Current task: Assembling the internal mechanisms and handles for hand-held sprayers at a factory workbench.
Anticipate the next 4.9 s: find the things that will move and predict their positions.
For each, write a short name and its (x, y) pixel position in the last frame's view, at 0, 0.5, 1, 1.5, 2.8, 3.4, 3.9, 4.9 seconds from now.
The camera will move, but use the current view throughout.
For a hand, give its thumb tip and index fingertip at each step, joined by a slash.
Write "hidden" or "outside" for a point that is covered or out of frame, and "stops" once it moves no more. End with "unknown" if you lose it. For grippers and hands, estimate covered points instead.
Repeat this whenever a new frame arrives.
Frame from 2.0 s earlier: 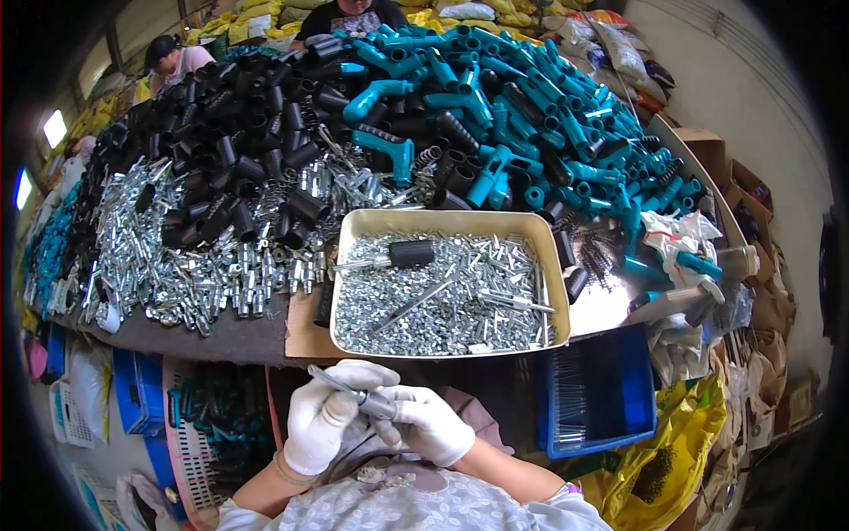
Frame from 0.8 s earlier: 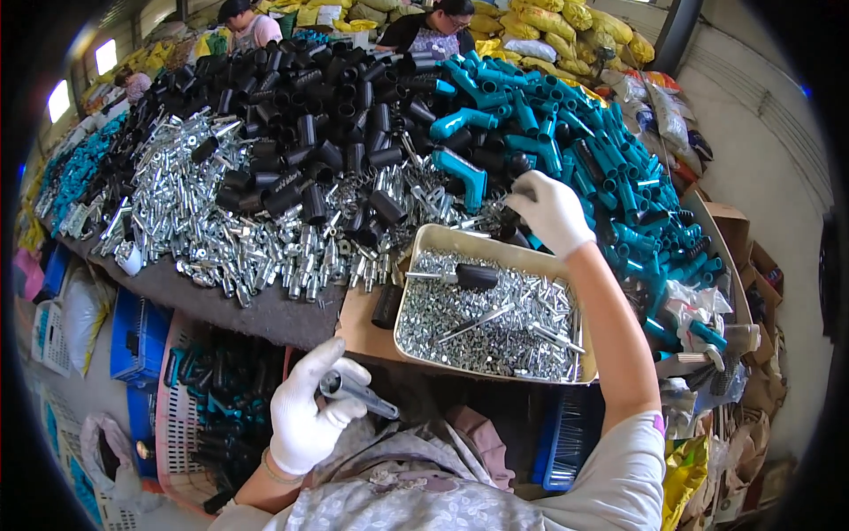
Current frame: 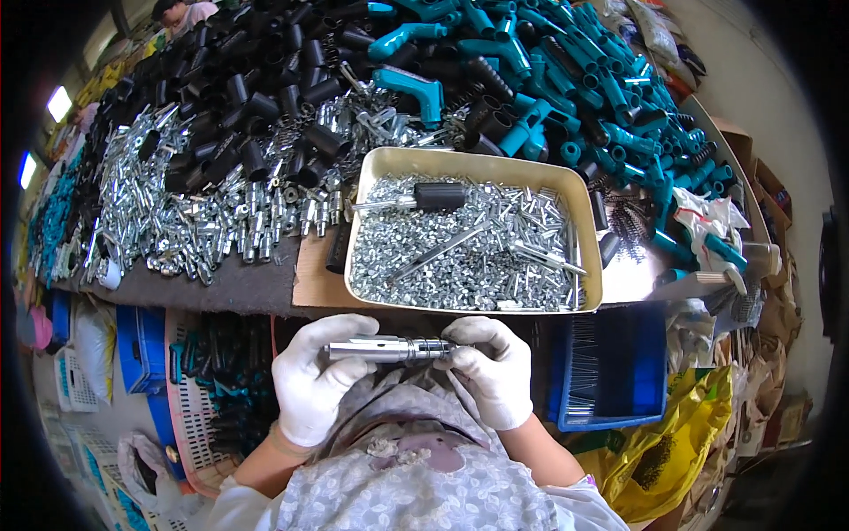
metal valve body: (385, 350) (404, 390) (404, 375) (403, 371) (350, 357) (378, 398) (376, 400) (377, 378)
wide wire spring: (448, 352) hidden hidden hidden (381, 321) (422, 382) (420, 373) (416, 358)
thin metal rod: hidden hidden hidden (608, 336) (397, 375) (452, 375) (434, 378) hidden
left hand: (368, 367)/(356, 323) (408, 407)/(414, 378) (391, 394)/(393, 365) (391, 394)/(391, 364) (352, 384)/(341, 347) (379, 412)/(374, 381) (384, 416)/(379, 385) (375, 396)/(370, 370)
right hand: (450, 358)/(452, 341) (493, 377)/(487, 359) (570, 343)/(568, 338) (603, 343)/(607, 340) (401, 382)/(402, 371) (448, 388)/(450, 370) (414, 402)/(426, 362) (520, 312)/(509, 285)

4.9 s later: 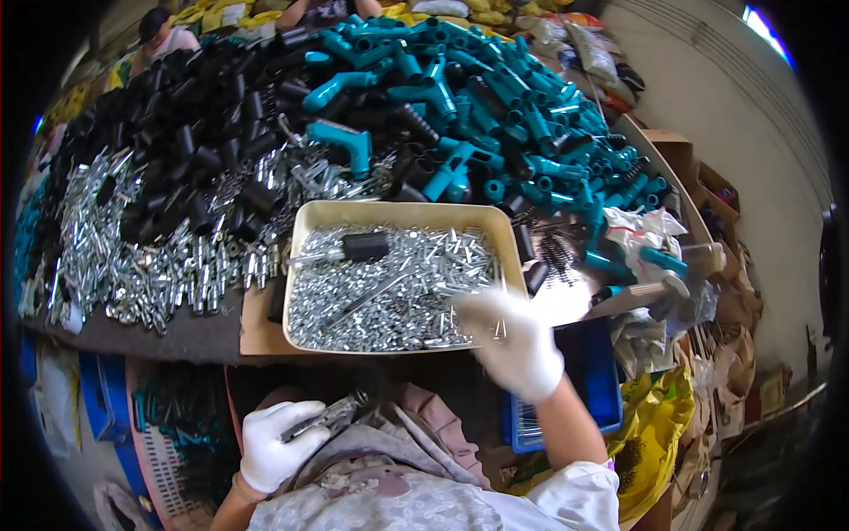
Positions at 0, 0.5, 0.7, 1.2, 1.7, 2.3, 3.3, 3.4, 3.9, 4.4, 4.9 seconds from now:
metal valve body: (328, 417) (333, 411) (343, 413) (327, 406) (323, 455) hidden hidden hidden hidden hidden hidden
teal slotted barrel housing: (448, 171) (448, 171) (454, 178) (430, 362) (368, 438) (360, 448) (365, 410) (364, 411) (335, 426) (339, 428) (340, 433)
left hand: (327, 434)/(320, 409) (332, 429)/(323, 405) (343, 432)/(333, 406) (332, 423)/(320, 395) (355, 470)/(347, 428) (379, 470)/(378, 424) (365, 436)/(356, 397) (363, 435)/(355, 398) (356, 438)/(348, 402) (343, 446)/(335, 417) (351, 451)/(343, 421)
right hand: (455, 349)/(442, 324) (493, 169)/(488, 159) (470, 171)/(455, 159) (453, 375)/(463, 332) (384, 447)/(377, 421) (368, 446)/(352, 405) (424, 307)/(423, 299) (406, 340)/(405, 328) (363, 433)/(352, 422) (368, 420)/(363, 406) (371, 435)/(373, 418)

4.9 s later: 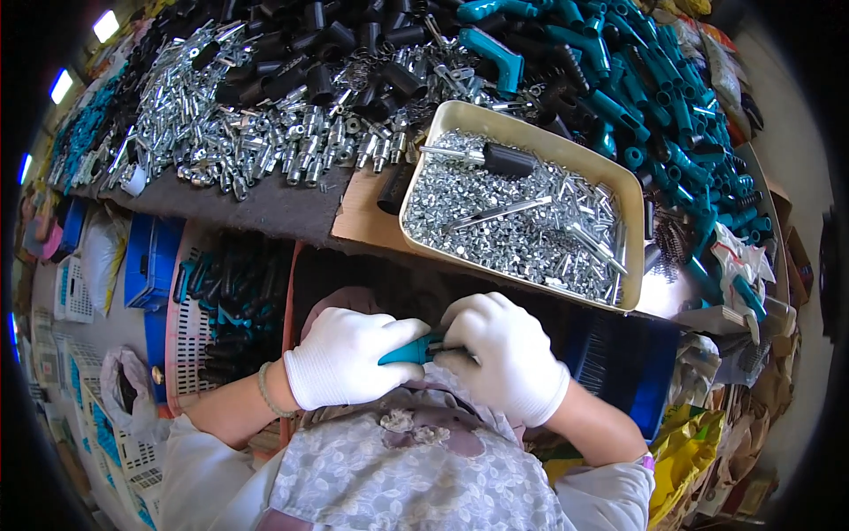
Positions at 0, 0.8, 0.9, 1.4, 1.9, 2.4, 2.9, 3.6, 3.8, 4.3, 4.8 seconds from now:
teal slotted barrel housing: (414, 350) (447, 350) (447, 344) (419, 321) (421, 329) (427, 302) (390, 266) (410, 273) (440, 289) (494, 275) (466, 272)
left hand: (418, 373)/(421, 338) (420, 375)/(442, 328) (423, 367)/(440, 321) (405, 341)/(415, 254) (411, 347)/(423, 270) (408, 337)/(409, 291) (376, 300)/(382, 269) (397, 318)/(397, 271) (426, 329)/(418, 281) (477, 300)/(484, 278) (445, 319)/(444, 264)
right hand: (446, 361)/(457, 343) (495, 197)/(511, 189) (490, 190)/(502, 188) (430, 305)/(428, 291) (437, 351)/(429, 302) (464, 186)/(471, 181) (474, 225)/(476, 224) (397, 303)/(420, 294) (415, 314)/(434, 268) (482, 303)/(493, 287) (461, 301)/(468, 302)

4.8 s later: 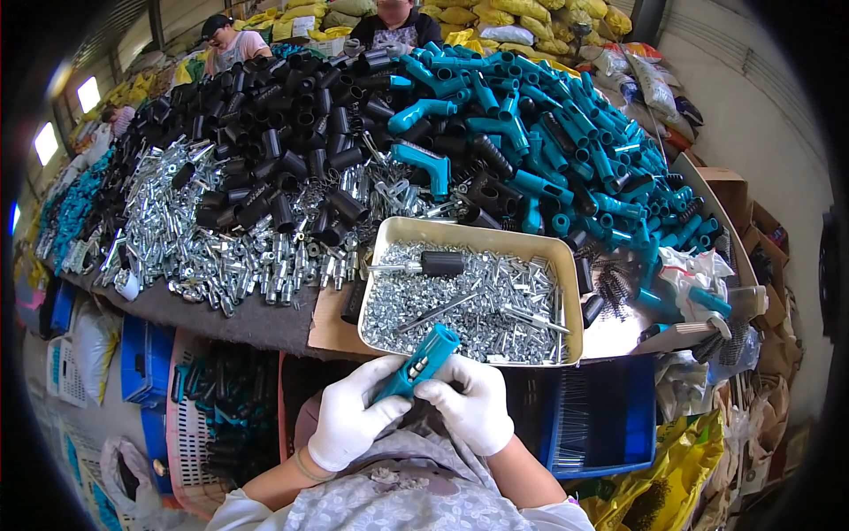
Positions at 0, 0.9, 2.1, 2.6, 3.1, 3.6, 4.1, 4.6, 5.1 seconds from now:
teal slotted barrel housing: (419, 364) (372, 373) (334, 371) (300, 377) (327, 380) (349, 416) (417, 399) (427, 395) (376, 371)
black grip sleeve: (354, 301) (354, 301) (354, 301) (366, 309) (343, 311) (358, 377) (419, 397) (431, 395) (379, 372)
dark coil spring: hidden hidden hidden hidden hidden hidden hidden (469, 384) (402, 361)
left hand: (407, 403)/(402, 360) (354, 405)/(373, 375) (325, 410)/(331, 376) (280, 396)/(307, 371) (310, 397)/(328, 376) (344, 398)/(368, 372) (430, 425)/(420, 380) (433, 423)/(433, 371) (396, 403)/(379, 349)
right hand: (418, 388)/(425, 387) (361, 398)/(358, 362) (311, 386)/(321, 359) (364, 303)/(380, 271) (348, 280)/(353, 280) (352, 401)/(366, 332) (492, 326)/(496, 312) (477, 369)/(474, 365) (400, 297)/(395, 300)

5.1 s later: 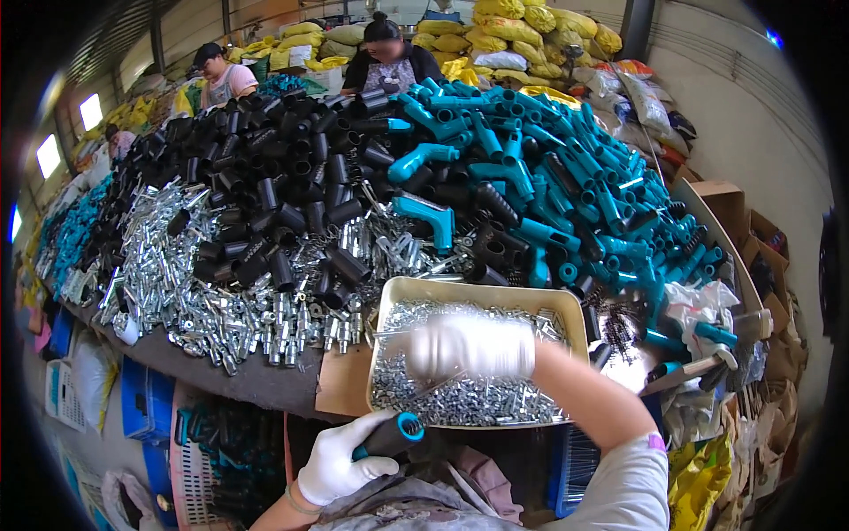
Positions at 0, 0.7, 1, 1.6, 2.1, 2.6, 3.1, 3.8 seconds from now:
teal slotted barrel housing: (387, 438) (398, 455) (405, 472) (381, 490) (363, 519) (373, 485) (355, 518) (328, 488)
black grip sleeve: (390, 437) (397, 457) (406, 476) (381, 494) (373, 523) (379, 492) (367, 523) (330, 492)
dark coil spring: (413, 427) (430, 437) (448, 455) hidden hidden hidden hidden hidden
teal pistol-grip handle: (430, 216) (507, 319) (516, 393) (473, 504) (465, 476) (455, 500) (450, 519) (386, 473)
left hand: (409, 469)/(389, 414) (413, 484)/(399, 432) (421, 500)/(408, 450) (391, 516)/(386, 469) (364, 530)/(384, 513) (364, 499)/(374, 464) (355, 523)/(356, 508) (344, 484)/(338, 475)
right hand: (410, 370)/(404, 370) (487, 340)/(498, 294) (489, 409)/(508, 369) (493, 482)/(442, 476) (452, 525)/(410, 522) (455, 470)/(429, 446) (489, 452)/(450, 424) (404, 529)/(383, 514)

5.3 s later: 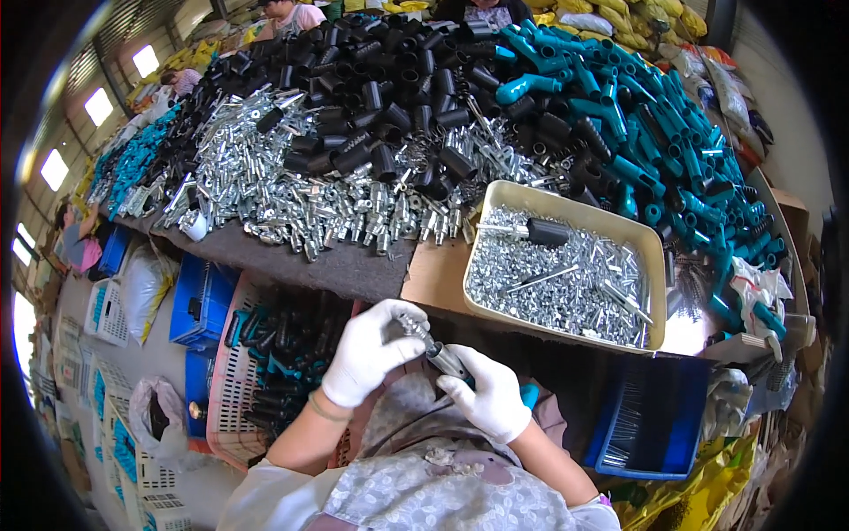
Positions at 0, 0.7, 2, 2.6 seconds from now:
teal pistol-grip handle: (528, 396) (550, 409) (566, 409) (394, 415)
metal nozzle tip: (415, 331) (428, 354) (428, 379) (545, 385)
left hand: (418, 337)/(417, 311) (428, 363)/(432, 340) (426, 391)/(436, 374) (407, 425)/(420, 384)
right hand: (442, 381)/(448, 348) (451, 398)/(457, 381) (455, 408)/(463, 380) (587, 356)/(566, 366)

